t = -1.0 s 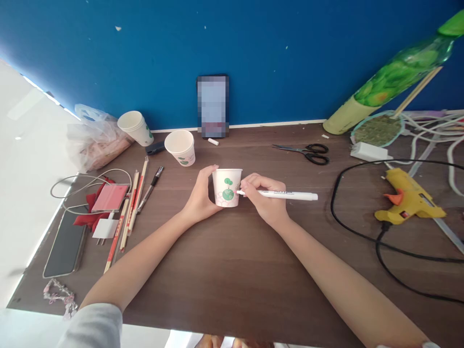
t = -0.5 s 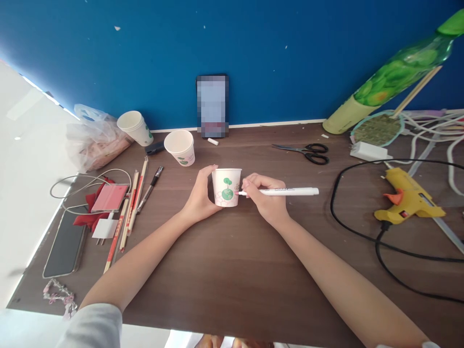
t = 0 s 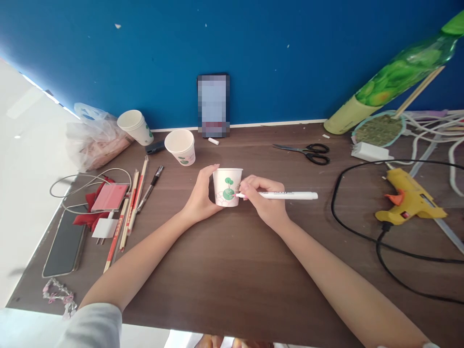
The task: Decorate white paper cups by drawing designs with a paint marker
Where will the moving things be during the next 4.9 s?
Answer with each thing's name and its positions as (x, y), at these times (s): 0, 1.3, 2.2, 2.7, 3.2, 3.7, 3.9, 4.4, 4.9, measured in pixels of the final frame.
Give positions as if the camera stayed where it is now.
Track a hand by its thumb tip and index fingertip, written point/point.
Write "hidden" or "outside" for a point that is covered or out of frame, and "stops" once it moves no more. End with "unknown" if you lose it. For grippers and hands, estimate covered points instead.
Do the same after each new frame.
right hand: (241, 183)/(249, 201) (241, 182)/(248, 197) (252, 170)/(253, 177) (240, 187)/(249, 191) (239, 187)/(250, 196) (242, 184)/(255, 193) (243, 185)/(256, 194) (252, 180)/(262, 187) (243, 186)/(255, 194)

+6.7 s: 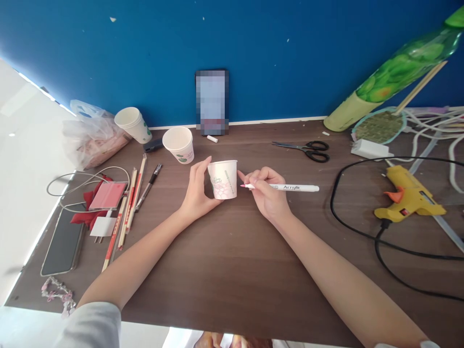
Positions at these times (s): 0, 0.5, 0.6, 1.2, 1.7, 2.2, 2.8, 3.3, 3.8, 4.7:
right hand: (248, 177)/(262, 187) (241, 182)/(252, 191) (240, 182)/(253, 191) (241, 183)/(253, 191) (243, 179)/(257, 189) (245, 182)/(258, 190) (250, 181)/(262, 190) (242, 183)/(252, 193) (243, 181)/(254, 191) (245, 183)/(257, 192)

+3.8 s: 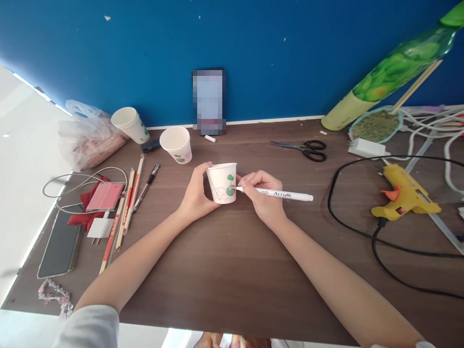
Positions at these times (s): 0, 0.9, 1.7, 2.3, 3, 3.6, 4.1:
right hand: (240, 181)/(251, 191) (242, 183)/(255, 192) (240, 180)/(252, 191) (248, 178)/(261, 189) (238, 183)/(248, 193) (240, 181)/(250, 191) (241, 180)/(253, 191)

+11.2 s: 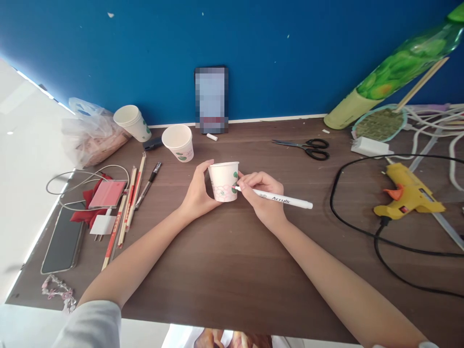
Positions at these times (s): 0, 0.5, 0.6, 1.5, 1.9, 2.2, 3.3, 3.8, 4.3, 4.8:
right hand: (240, 182)/(249, 192) (243, 179)/(252, 189) (243, 178)/(252, 189) (247, 180)/(256, 189) (243, 181)/(253, 192) (238, 184)/(247, 194) (250, 176)/(258, 186) (243, 181)/(253, 191) (244, 179)/(252, 190) (246, 179)/(257, 191)

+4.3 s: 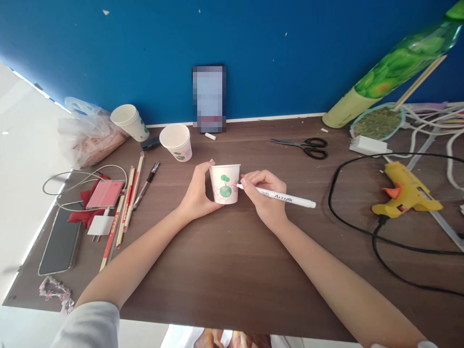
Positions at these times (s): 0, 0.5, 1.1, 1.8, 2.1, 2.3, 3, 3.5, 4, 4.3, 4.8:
right hand: (241, 178)/(250, 189) (243, 178)/(254, 190) (250, 176)/(261, 186) (245, 179)/(254, 189) (247, 178)/(256, 189) (247, 179)/(258, 189) (250, 179)/(263, 190) (243, 182)/(254, 192) (245, 178)/(256, 190) stops

